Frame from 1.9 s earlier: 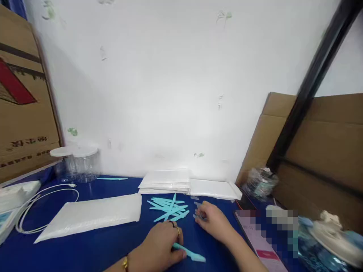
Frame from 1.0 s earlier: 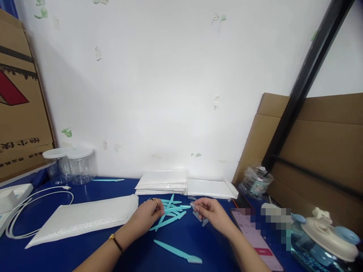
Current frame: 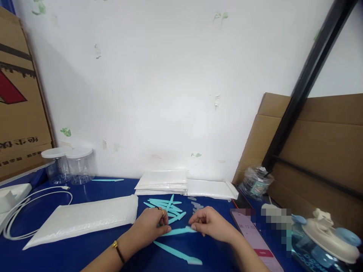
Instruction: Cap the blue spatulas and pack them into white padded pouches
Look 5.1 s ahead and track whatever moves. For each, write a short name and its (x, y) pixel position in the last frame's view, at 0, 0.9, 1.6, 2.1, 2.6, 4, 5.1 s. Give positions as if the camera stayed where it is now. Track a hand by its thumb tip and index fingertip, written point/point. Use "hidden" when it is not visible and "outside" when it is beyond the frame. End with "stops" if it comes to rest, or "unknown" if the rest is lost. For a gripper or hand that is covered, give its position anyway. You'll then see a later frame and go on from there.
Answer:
blue spatula: (177, 231) (176, 242) stops
blue spatula: hidden (176, 224) (174, 237) stops
blue spatula: hidden hidden hidden (173, 220) (175, 221) (178, 234) (178, 234)
clear plastic cap: (191, 230) (193, 247) stops
clear plastic cap: hidden (186, 225) (189, 242) stops
clear plastic cap: hidden hidden hidden (192, 219) (190, 221) (195, 235) (195, 235)
left hand: (169, 226)/(167, 225) (169, 221)/(165, 227) (161, 217)/(159, 219) (162, 220)/(161, 226) (163, 220)/(162, 225) (164, 212)/(168, 211) (166, 217)/(167, 217)
right hand: (194, 224)/(191, 225) (194, 222)/(189, 227) (201, 218)/(200, 218) (199, 219)/(196, 223) (196, 221)/(192, 226) (201, 217)/(195, 219) (194, 221)/(191, 223)

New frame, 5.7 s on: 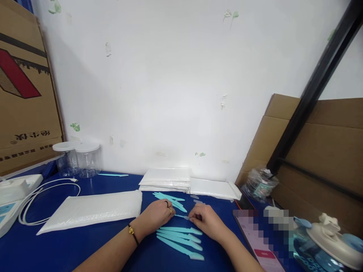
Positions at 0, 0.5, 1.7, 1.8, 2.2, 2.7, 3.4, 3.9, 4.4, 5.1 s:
blue spatula: hidden hidden hidden hidden hidden hidden hidden (172, 208) (173, 209) (175, 217)
clear plastic cap: hidden hidden hidden (201, 208) (193, 213) (191, 214) (189, 220) stops
clear plastic cap: hidden hidden hidden hidden hidden hidden hidden (199, 212) (193, 211) (189, 218)
left hand: (174, 214)/(170, 219) (177, 216)/(172, 221) (170, 214)/(171, 218) (169, 213)/(170, 218) (170, 213)/(171, 217) (170, 212)/(170, 217) (170, 208)/(172, 208) (166, 208)/(166, 209) (167, 208)/(167, 210) (166, 204)/(168, 200)
right hand: (193, 219)/(189, 221) (192, 220)/(189, 223) (208, 210)/(205, 209) (207, 210)/(204, 209) (199, 217)/(199, 217) (198, 217)/(196, 218) (201, 206)/(198, 206) (203, 213)/(200, 212) (198, 213)/(195, 212) (199, 202)/(193, 199)

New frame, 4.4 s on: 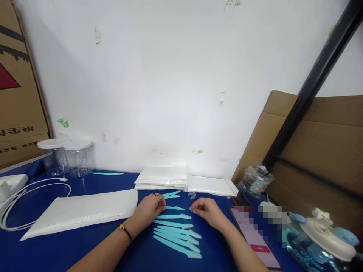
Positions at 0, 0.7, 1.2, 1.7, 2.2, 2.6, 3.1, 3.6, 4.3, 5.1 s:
blue spatula: (170, 208) (172, 216) (172, 216) (172, 216) (172, 216) (172, 216) (172, 216) hidden hidden hidden
blue spatula: hidden (168, 197) (169, 205) (170, 207) (175, 210) (175, 210) (175, 210) hidden hidden hidden
blue spatula: hidden (169, 194) (169, 194) (169, 194) (170, 192) (168, 202) (174, 206) (173, 210) hidden hidden
clear plastic cap: (191, 209) (186, 216) (186, 216) (186, 216) (186, 216) (186, 216) hidden hidden hidden hidden
clear plastic cap: hidden (193, 198) (197, 206) (187, 208) (188, 209) (188, 209) hidden hidden hidden hidden
clear plastic cap: hidden hidden (191, 194) (191, 194) (190, 194) (192, 204) (186, 206) hidden hidden hidden
bunch of capped blue spatulas: hidden hidden hidden hidden hidden hidden hidden (177, 231) (185, 264) (184, 248)
left hand: (164, 207)/(164, 209) (163, 203)/(165, 199) (161, 204)/(161, 206) (163, 205)/(162, 207) (165, 202)/(168, 196) (161, 202)/(162, 207) (165, 204)/(167, 211) (173, 214)/(174, 200) outside/(180, 256) (203, 249)/(196, 255)
right hand: (195, 211)/(192, 210) (197, 200)/(191, 197) (199, 209)/(199, 208) (191, 210)/(189, 210) (193, 202)/(188, 199) (197, 203)/(193, 204) (189, 205)/(187, 207) (183, 214)/(181, 201) (193, 271)/(182, 256) (163, 248)/(159, 232)

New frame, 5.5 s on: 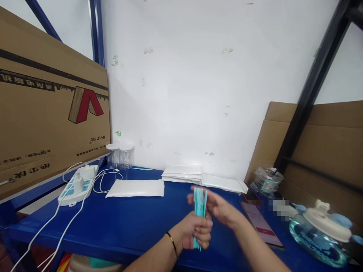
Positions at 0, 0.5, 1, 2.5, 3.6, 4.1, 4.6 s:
bunch of capped blue spatulas: (199, 215) (219, 198) (218, 202) (198, 159) hidden hidden hidden
white padded pouch: (137, 188) (137, 188) hidden (187, 193) (185, 198) (234, 165) (220, 178)
left hand: (212, 224)/(203, 225) (187, 236)/(190, 214) unknown
right hand: (213, 212)/(195, 188) (217, 183)/(218, 194) (212, 188)/(209, 195) (190, 166)/(186, 158) (205, 190)/(199, 186) (248, 166)/(250, 167) (236, 177)/(235, 177)

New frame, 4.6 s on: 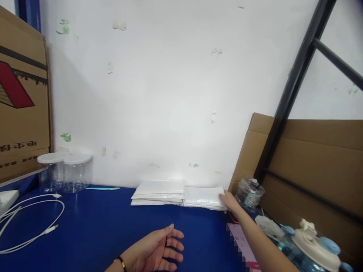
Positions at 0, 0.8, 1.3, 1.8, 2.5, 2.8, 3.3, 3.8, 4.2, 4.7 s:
white padded pouch: (159, 189) (163, 190) (167, 229) (162, 223) (155, 218) (147, 205) (130, 195) (89, 236) (87, 236) (98, 223)
left hand: (172, 222)/(182, 237) (158, 218)/(153, 185) (151, 250)/(165, 223) (149, 232)/(166, 213) (139, 231)/(159, 208) (148, 204)/(157, 199) (134, 190)/(142, 188) (115, 249)/(131, 201) (181, 254)/(176, 216) (106, 244)/(127, 207)
right hand: (221, 194)/(220, 193) (182, 192)/(173, 187) (203, 229)/(188, 220) (203, 241)/(197, 214) (204, 252)/(193, 219) (216, 220)/(209, 206) (218, 219)/(210, 207) (229, 227)/(216, 220) (220, 231)/(213, 225) (213, 222)/(209, 218)

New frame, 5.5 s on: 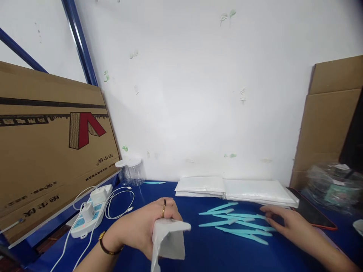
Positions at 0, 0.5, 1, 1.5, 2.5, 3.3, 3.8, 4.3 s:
white padded pouch: (167, 238) (185, 193) (154, 187) (141, 215) stops
bunch of blue spatulas: (237, 222) (237, 222) (237, 222) (237, 222) (224, 225) (217, 232) stops
blue spatula: hidden hidden hidden hidden hidden (212, 211) (213, 207) (209, 201)
left hand: outside/(181, 235) (200, 219)/(208, 213) (172, 209)/(182, 197) (203, 251)/(203, 200) (220, 228)/(215, 205) (204, 209)/(205, 211) (203, 205)/(203, 208) (206, 214)/(205, 214)
right hand: (267, 218)/(261, 211) (270, 219)/(263, 213) (277, 215)/(267, 209) (290, 236)/(280, 234) (237, 200)/(233, 199) (223, 212)/(224, 211) (229, 211)/(231, 212) (222, 212)/(222, 214)

